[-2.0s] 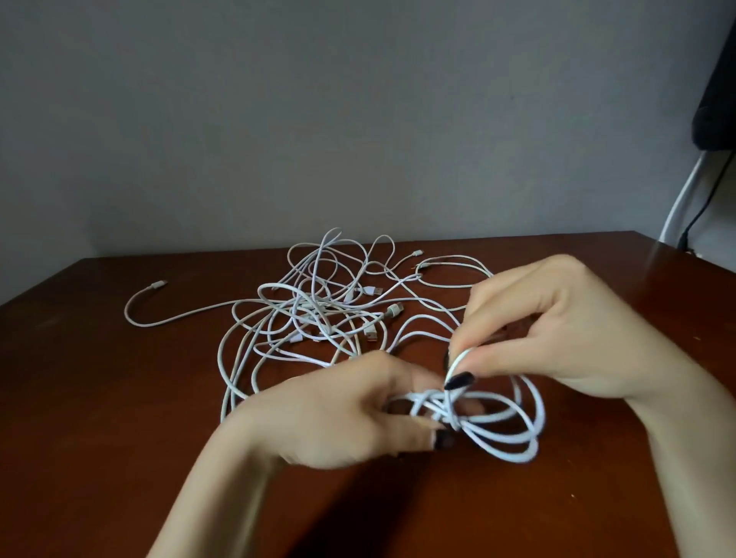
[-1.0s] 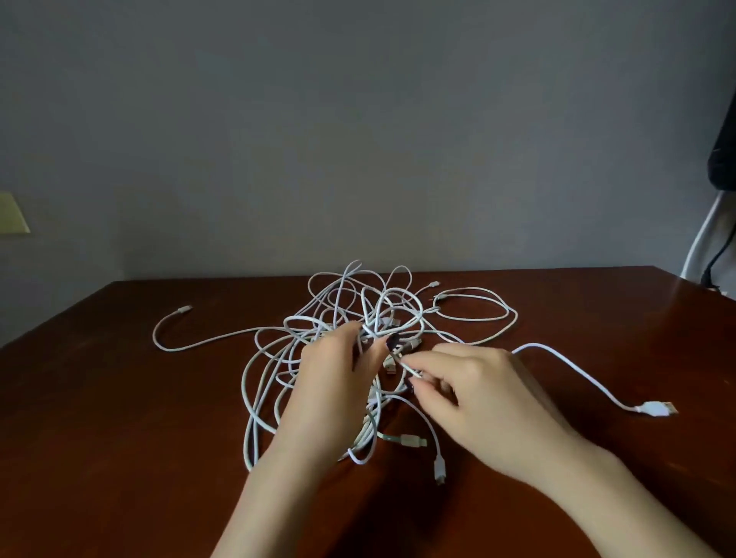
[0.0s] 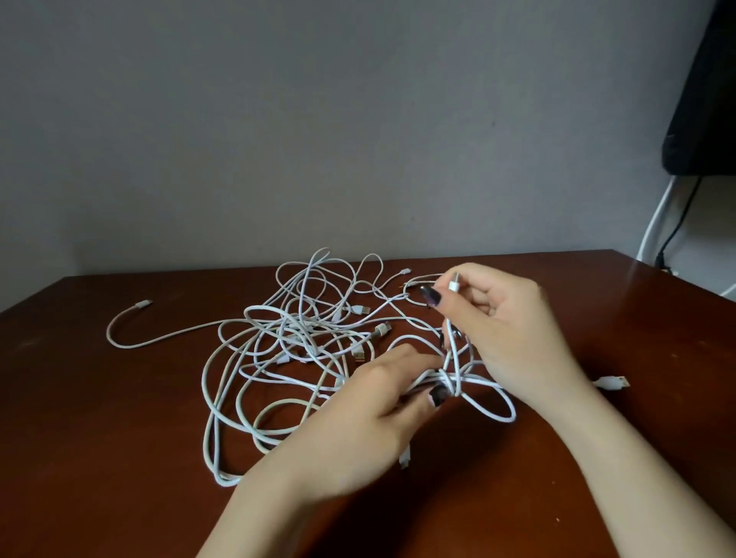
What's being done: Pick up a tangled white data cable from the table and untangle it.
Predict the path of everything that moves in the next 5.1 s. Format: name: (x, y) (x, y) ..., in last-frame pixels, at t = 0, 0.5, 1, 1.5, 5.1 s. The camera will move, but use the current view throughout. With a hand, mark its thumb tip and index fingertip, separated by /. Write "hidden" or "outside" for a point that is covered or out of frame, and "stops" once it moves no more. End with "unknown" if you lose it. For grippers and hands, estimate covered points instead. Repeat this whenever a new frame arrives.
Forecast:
white data cable: (457, 377) (406, 330) (393, 318) (415, 318) (377, 305)
left hand: (451, 384)/(463, 399) (394, 338)/(414, 328) (378, 326)/(389, 289) (407, 334)/(415, 277) unknown
right hand: (421, 289)/(431, 303) (435, 282)/(429, 295) (421, 293)/(429, 312) (435, 285)/(452, 313) (403, 308)/(389, 319)

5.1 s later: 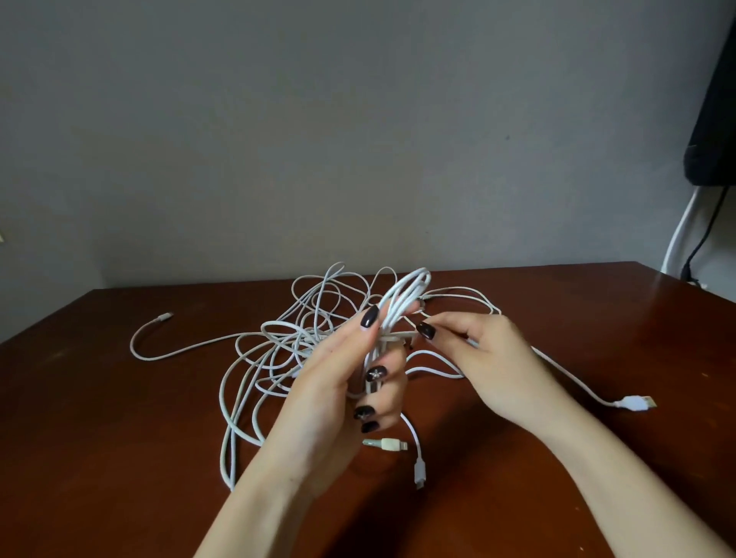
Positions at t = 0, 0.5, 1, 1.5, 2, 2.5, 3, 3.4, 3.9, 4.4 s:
white data cable: (391, 322) (376, 331) (448, 390) (454, 400) (450, 392) (441, 358) (420, 348) (444, 350) (435, 351) (400, 333)
right hand: (417, 325)/(404, 336) (405, 354)/(420, 368) (406, 349)/(446, 371) (418, 336)/(444, 359) (412, 321)/(446, 360) (420, 315)/(435, 334) (432, 298)/(442, 310) (441, 306)/(447, 302) (440, 314)/(452, 296) (420, 319)/(423, 327)

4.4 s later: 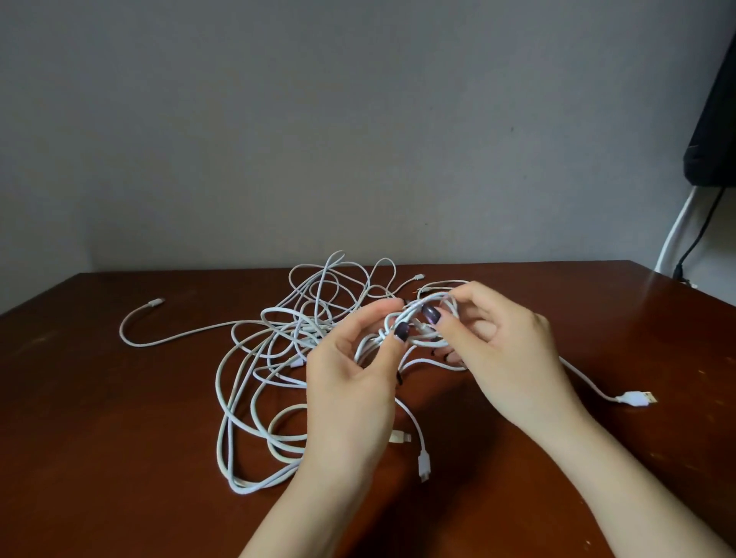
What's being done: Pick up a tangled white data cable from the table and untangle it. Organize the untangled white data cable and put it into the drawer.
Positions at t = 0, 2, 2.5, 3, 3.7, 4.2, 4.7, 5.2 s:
white data cable: (408, 322) (446, 320) (416, 307) (431, 336) (411, 342) (230, 547) outside hidden
left hand: (405, 328)/(416, 301) (445, 330)/(483, 322) (407, 303)/(422, 288) (404, 338)/(440, 323) (362, 316)/(380, 309) outside outside unknown
right hand: (429, 308)/(431, 316) (496, 263)/(434, 303) (425, 299)/(417, 252) (467, 289)/(445, 277) (442, 302)/(437, 295) (243, 460)/(237, 455) outside unknown

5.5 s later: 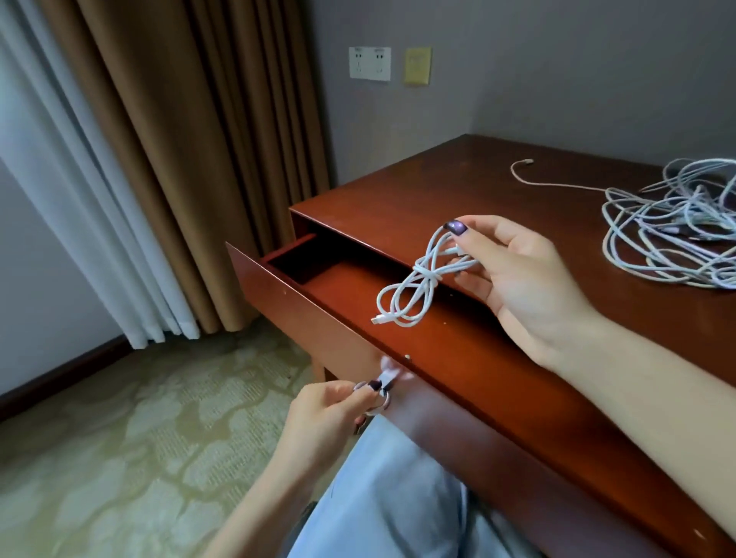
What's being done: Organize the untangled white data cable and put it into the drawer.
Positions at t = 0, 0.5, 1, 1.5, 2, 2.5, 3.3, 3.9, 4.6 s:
white data cable: (424, 274) (310, 280) (289, 287) (300, 287) (300, 287) (300, 287) hidden hidden hidden
wooden desk drawer: (397, 362) (412, 403) (412, 403) (412, 403) (412, 403) (412, 403) (412, 403) hidden hidden
lavender-white USB cable: hidden hidden hidden hidden (733, 194) (734, 230) outside outside outside
left hand: (384, 384)/(368, 428) (287, 263)/(279, 251) (270, 269)/(281, 277) (370, 200)/(389, 196) (623, 205)/(642, 205) (676, 221)/(691, 211) outside outside outside
right hand: (451, 227)/(446, 222) (336, 261)/(328, 250) (308, 269)/(296, 261) (364, 203)/(353, 202) (662, 207)/(638, 212) outside outside outside outside

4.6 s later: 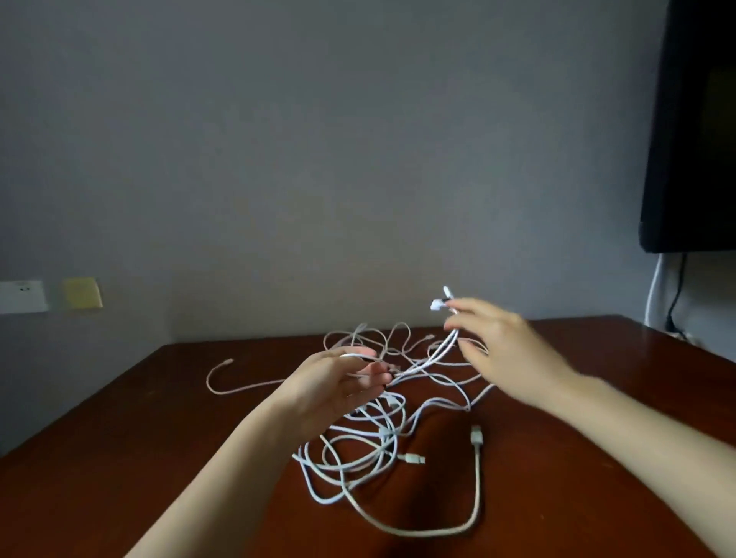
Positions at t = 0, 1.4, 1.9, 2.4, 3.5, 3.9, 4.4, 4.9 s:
lavender-white USB cable: (420, 359) (378, 396) (376, 391) (393, 369) (382, 380) (393, 333) (384, 348) (389, 359)
left hand: (371, 366)/(381, 356) (348, 361)/(356, 345) unknown
right hand: (463, 345)/(445, 333) (461, 381)/(452, 374) (377, 451)/(363, 414) (408, 383)/(397, 388) (382, 420)/(374, 360) (403, 382)/(399, 410) (406, 380)/(392, 382) (412, 383)/(400, 401)

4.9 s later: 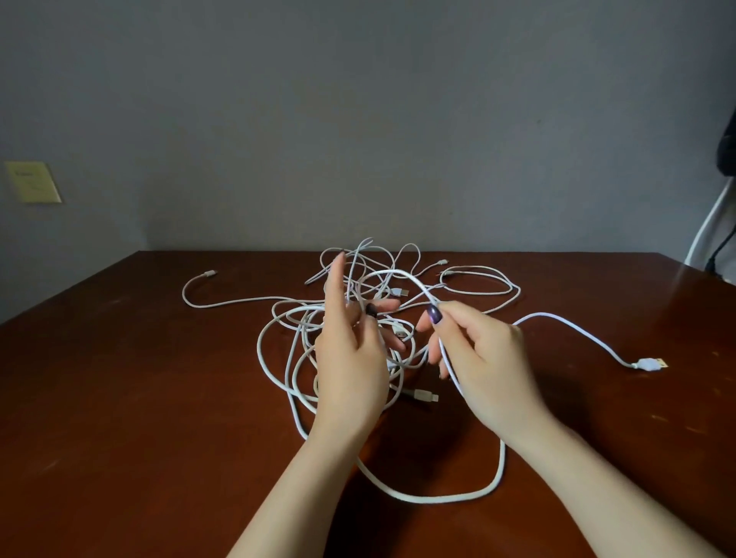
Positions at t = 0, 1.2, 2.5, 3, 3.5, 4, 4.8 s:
lavender-white USB cable: (408, 277) (426, 296) (370, 294) (341, 304) (448, 313) (475, 326) (420, 287)
left hand: (364, 311)/(355, 246) (433, 320)/(449, 340) (374, 293)/(395, 282) (339, 296)/(362, 272) (424, 333)/(461, 350) (460, 356)/(456, 381) (395, 304)/(422, 329)
right hand: (435, 310)/(418, 331) (436, 299)/(430, 310) (413, 331)/(397, 332) (422, 334)/(429, 327) (452, 313)/(463, 297) (451, 324)/(465, 299) (445, 303)/(431, 292)

